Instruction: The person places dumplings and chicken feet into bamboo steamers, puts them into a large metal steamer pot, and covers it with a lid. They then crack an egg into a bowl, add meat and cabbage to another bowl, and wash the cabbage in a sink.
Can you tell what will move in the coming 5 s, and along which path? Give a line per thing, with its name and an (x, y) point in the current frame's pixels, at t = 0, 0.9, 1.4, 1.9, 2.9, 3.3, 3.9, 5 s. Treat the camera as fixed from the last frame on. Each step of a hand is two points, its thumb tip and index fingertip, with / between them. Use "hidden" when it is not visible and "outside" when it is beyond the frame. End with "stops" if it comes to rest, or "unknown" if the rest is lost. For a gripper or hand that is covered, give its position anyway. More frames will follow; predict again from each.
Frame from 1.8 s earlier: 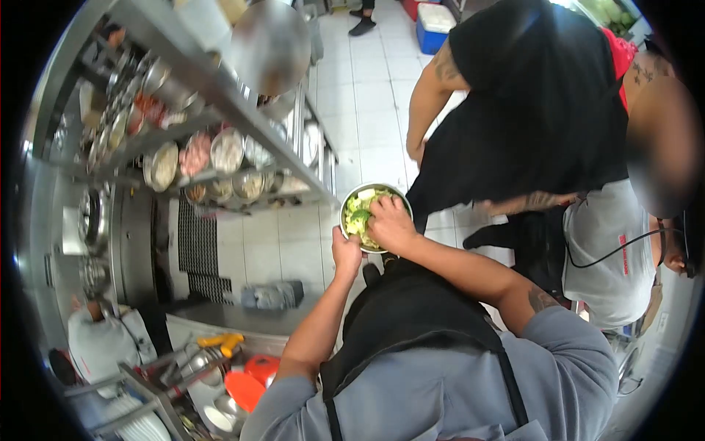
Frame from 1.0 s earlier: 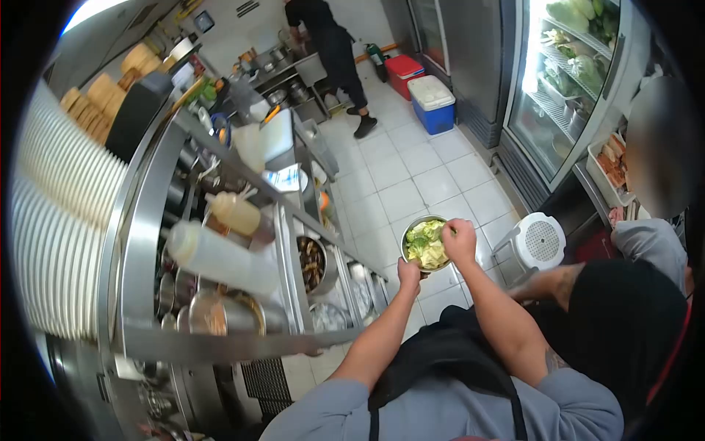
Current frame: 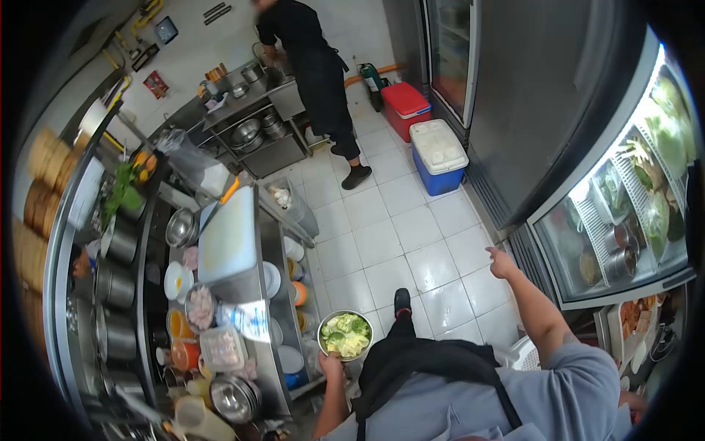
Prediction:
metal bowl of chopped cabbage and broccoli: (345, 335) (372, 111) (367, 68) (359, 31) (339, 42) (333, 43) (310, 37) (300, 40)
left hand: (338, 351)/(332, 342) (360, 117)/(359, 117) (355, 72)/(355, 73) (352, 35)/(350, 37) (337, 43)/(333, 47) (334, 43)/(333, 46) (315, 36)/(313, 40) (304, 40)/(303, 42)
right hand: (488, 263)/(488, 252) (473, 185)/(475, 187) (421, 82)/(421, 84) (407, 68)/(406, 71) (299, 39)/(299, 41) (286, 51)/(286, 52) (297, 45)/(296, 49) (294, 32)/(293, 34)

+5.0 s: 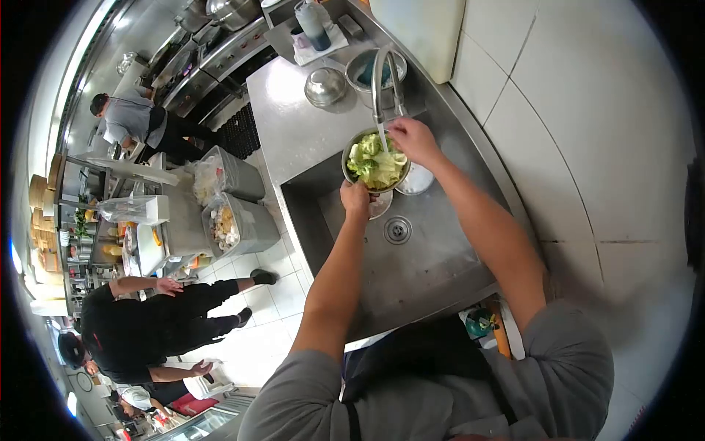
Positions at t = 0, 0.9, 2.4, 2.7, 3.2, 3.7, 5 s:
metal bowl of chopped cabbage and broccoli: (377, 160) (389, 149) (376, 153) (381, 149) (416, 135) (394, 152) (400, 173)
left hand: (363, 182)/(363, 177) (368, 169)/(368, 164) (360, 172)/(360, 166) (364, 169)/(364, 163) (384, 140)/(385, 139) (376, 167)/(376, 163) (381, 194)/(382, 188)
right hand: (391, 132)/(392, 129) (391, 159)/(365, 140) (391, 152)/(359, 142) (397, 146)/(370, 135) (415, 153)/(405, 118) (392, 166)/(374, 141) (393, 188)/(385, 168)

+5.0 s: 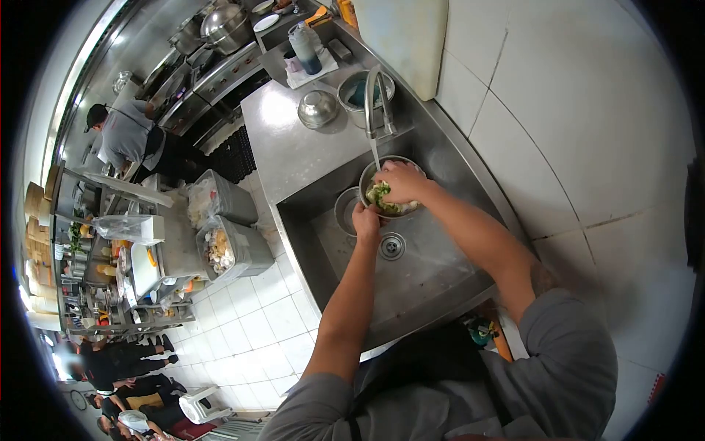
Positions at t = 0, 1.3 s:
metal bowl of chopped cabbage and broccoli: (392, 186) (374, 179)
left hand: (375, 208)/(375, 202) (359, 198)/(358, 194)
right hand: (386, 201)/(378, 182) (374, 167)/(374, 158)

